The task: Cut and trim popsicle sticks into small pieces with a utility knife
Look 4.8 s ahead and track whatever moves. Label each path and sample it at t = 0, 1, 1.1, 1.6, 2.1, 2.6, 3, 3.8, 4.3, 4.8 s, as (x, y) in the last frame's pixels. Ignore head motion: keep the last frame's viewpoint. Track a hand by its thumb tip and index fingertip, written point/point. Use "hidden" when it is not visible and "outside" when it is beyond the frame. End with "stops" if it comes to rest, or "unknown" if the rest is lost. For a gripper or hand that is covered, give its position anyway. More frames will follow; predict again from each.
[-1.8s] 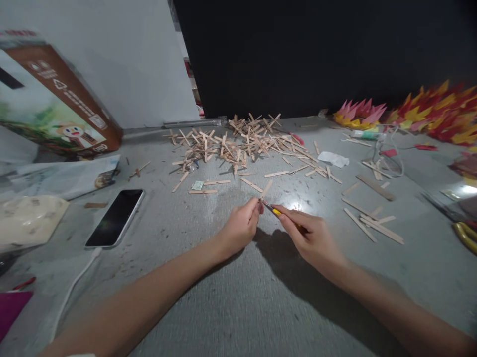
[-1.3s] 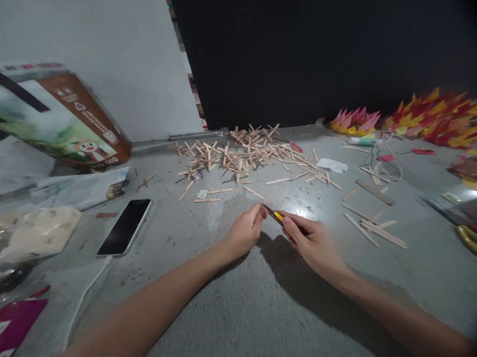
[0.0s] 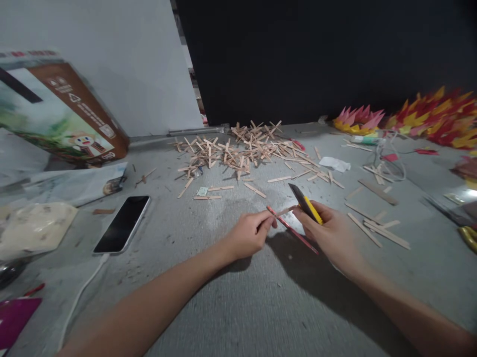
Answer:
yellow and black utility knife: (310, 208) (295, 215) (293, 210) (273, 203) stops
wooden popsicle stick piece: (282, 213) (259, 202) (259, 199) (258, 193) (260, 194) (261, 195) (260, 195) stops
left hand: (273, 221)/(276, 231) (272, 206)/(267, 211) (271, 206)/(266, 210) (260, 200)/(258, 212) (261, 201)/(257, 214) (263, 203)/(259, 216) (263, 202)/(259, 215) (265, 204)/(259, 219) (268, 206)/(261, 216) (265, 208)/(257, 218)
right hand: (293, 209)/(295, 217) (293, 218)/(285, 212) (294, 216)/(283, 205) (275, 207)/(264, 197) stops

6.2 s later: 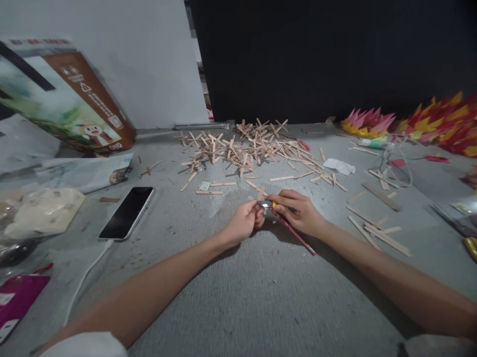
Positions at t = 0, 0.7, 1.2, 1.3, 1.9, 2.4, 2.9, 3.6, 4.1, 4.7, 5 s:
left hand: (265, 210)/(257, 215) (266, 209)/(259, 219) (270, 211)/(263, 186) (270, 210)/(265, 186) (270, 214)/(266, 184) (267, 223)/(272, 189) (267, 222)/(269, 189) (267, 216)/(268, 191) stops

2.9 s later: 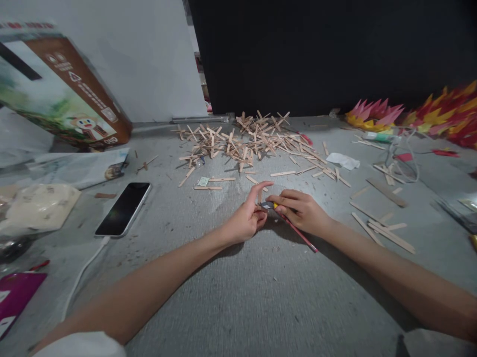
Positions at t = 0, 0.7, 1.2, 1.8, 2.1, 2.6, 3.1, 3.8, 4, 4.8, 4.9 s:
yellow and black utility knife: (276, 206) (276, 204) (275, 205) (276, 204) (276, 204) (285, 200) (280, 202) (280, 203) stops
right hand: (277, 208)/(264, 200) (277, 206)/(269, 199) (276, 207)/(267, 200) (276, 207)/(267, 197) (276, 207)/(268, 197) (285, 201)/(275, 197) (281, 203)/(274, 201) (280, 205)/(275, 203) (280, 205)/(274, 203) (280, 209)/(268, 202) (279, 209)/(268, 201)

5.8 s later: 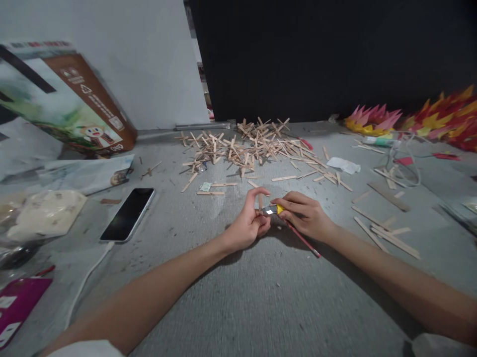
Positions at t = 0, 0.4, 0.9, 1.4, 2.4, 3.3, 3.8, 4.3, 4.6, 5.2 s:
left hand: (271, 220)/(269, 197) (272, 219)/(269, 197) (272, 221)/(270, 197) (271, 217)/(268, 196) (270, 219)/(270, 193) (275, 207)/(273, 219) (273, 207)/(272, 220) (270, 205)/(268, 219) (270, 205)/(268, 220) (273, 213)/(266, 219)
right hand: (281, 213)/(270, 204) (280, 213)/(269, 203) (280, 213)/(269, 204) (279, 212)/(270, 202) (283, 211)/(272, 204) (288, 208)/(279, 201) (287, 208)/(277, 201) (285, 207)/(275, 200) (282, 207)/(273, 200) (280, 209)/(271, 200)

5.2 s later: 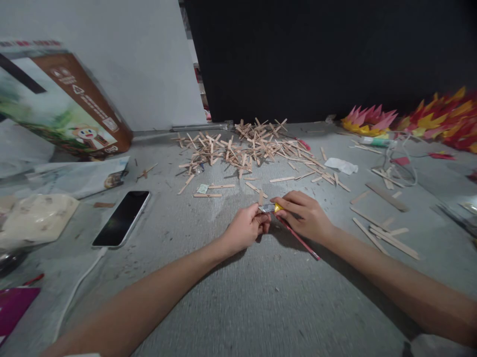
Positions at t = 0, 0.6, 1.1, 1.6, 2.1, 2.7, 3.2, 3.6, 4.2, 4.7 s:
yellow and black utility knife: (278, 207) (277, 207) (278, 208) (277, 208) (277, 207) (290, 197) (292, 200) (289, 201) (289, 200) (294, 199)
wooden popsicle stick piece: (260, 200) (259, 199) (258, 200) (259, 199) (258, 200) (255, 198) (267, 201) (270, 207) stops
left hand: (272, 215)/(264, 222) (269, 211)/(267, 222) (268, 210)/(265, 223) (267, 210)/(264, 223) (270, 211)/(264, 226) (265, 203)/(261, 217) (273, 211)/(267, 206) (272, 210)/(265, 216) (275, 212)/(270, 203) (270, 205)/(270, 212)
right hand: (278, 211)/(269, 202) (277, 210)/(269, 201) (277, 211)/(269, 202) (277, 210)/(269, 201) (276, 212)/(268, 202) (289, 200)/(279, 192) (275, 203)/(275, 196) (272, 202)/(276, 209) (268, 203)/(279, 214) (274, 202)/(280, 211)

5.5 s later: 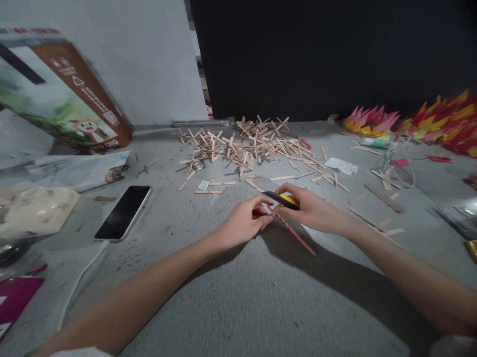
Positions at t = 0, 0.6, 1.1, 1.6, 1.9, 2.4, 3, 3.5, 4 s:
yellow and black utility knife: (286, 200) (277, 218) (268, 221) (267, 220) (267, 221) (267, 216) (256, 212) (269, 218) (271, 218)
wooden popsicle stick piece: (271, 210) (255, 214) stops
left hand: (272, 217)/(276, 209) (254, 221)/(262, 207) (256, 225)/(259, 211) stops
right hand: (275, 207)/(280, 205) (285, 223)/(269, 212) (278, 228)/(261, 214) (278, 228)/(261, 214) (278, 228)/(261, 213) (271, 220)/(274, 213) (271, 217)/(265, 217) (268, 222)/(271, 213) (271, 223)/(273, 213)

